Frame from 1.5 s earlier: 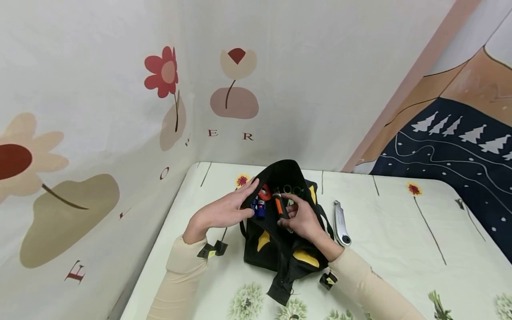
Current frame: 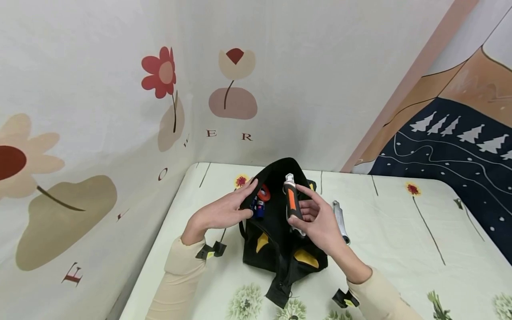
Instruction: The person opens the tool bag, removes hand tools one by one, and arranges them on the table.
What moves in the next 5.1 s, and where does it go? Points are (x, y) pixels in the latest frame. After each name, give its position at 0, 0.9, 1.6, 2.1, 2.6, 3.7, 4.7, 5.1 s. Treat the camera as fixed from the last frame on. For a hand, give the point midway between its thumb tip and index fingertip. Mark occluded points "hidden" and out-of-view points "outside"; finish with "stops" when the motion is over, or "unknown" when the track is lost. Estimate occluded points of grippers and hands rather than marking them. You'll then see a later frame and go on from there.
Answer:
black and orange utility knife: (294, 204) (326, 199) (351, 203) (356, 211) (355, 218) (354, 223) (355, 225) (352, 227)
right hand: (287, 204) (321, 201) (343, 204) (350, 211) (349, 216) (347, 221) (349, 219) (349, 206)

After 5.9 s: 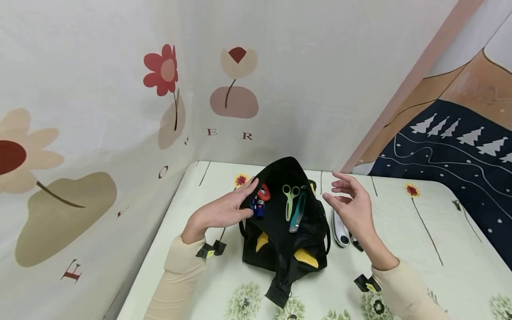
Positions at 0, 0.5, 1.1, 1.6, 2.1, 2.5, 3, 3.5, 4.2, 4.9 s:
right hand: (322, 185) (299, 174) (273, 171) (266, 178) (263, 186) (260, 190) (259, 191) (257, 192) (258, 198) (257, 198)

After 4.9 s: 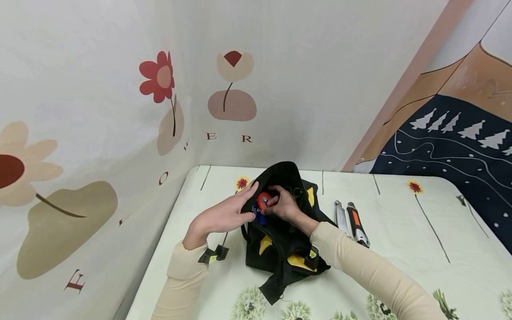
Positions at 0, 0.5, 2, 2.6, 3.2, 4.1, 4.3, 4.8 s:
orange-red tape roll: (265, 202) (266, 204) (274, 202) (276, 200) (288, 194) (333, 191) (341, 194) (355, 200)
right hand: (258, 200) (259, 199) (265, 200) (266, 197) (280, 191) (326, 188) (334, 190) (348, 196)

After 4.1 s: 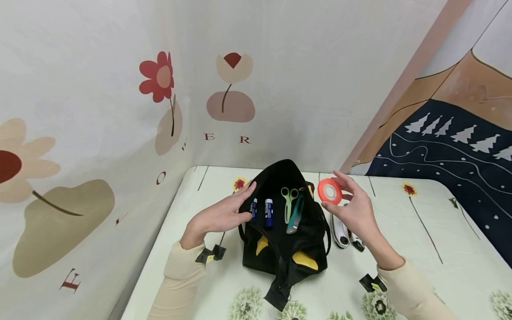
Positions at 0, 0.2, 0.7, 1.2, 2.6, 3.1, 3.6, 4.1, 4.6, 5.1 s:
orange-red tape roll: (330, 192) (338, 195) (352, 202) (363, 208) (371, 220) stops
right hand: (323, 189) (330, 191) (344, 197) (356, 203) (364, 216) (364, 219) (363, 218) (366, 206) (354, 194) (329, 185)

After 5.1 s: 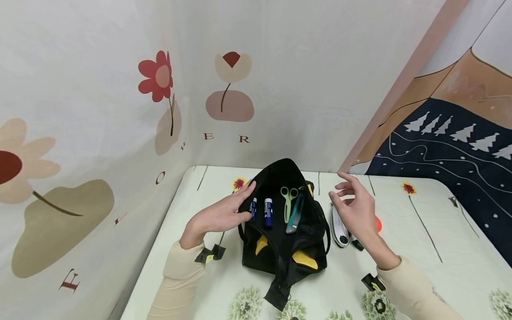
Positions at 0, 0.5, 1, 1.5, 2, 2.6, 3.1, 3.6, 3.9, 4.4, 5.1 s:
right hand: (329, 184) (303, 179) (282, 178) (265, 185) (262, 190) (261, 197) (259, 203) (258, 205) (257, 208) (260, 209) (261, 205)

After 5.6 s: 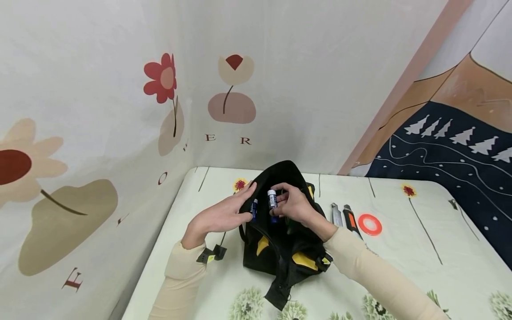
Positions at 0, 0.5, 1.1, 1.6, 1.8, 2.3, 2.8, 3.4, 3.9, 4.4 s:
blue and white glue stick: (273, 205) (276, 202) (281, 198) (288, 196) (293, 195) (315, 193) (340, 193) (366, 199) (377, 206) (387, 212)
right hand: (265, 201) (267, 198) (273, 192) (281, 190) (287, 189) (309, 186) (335, 186) (360, 192) (373, 200) (383, 206)

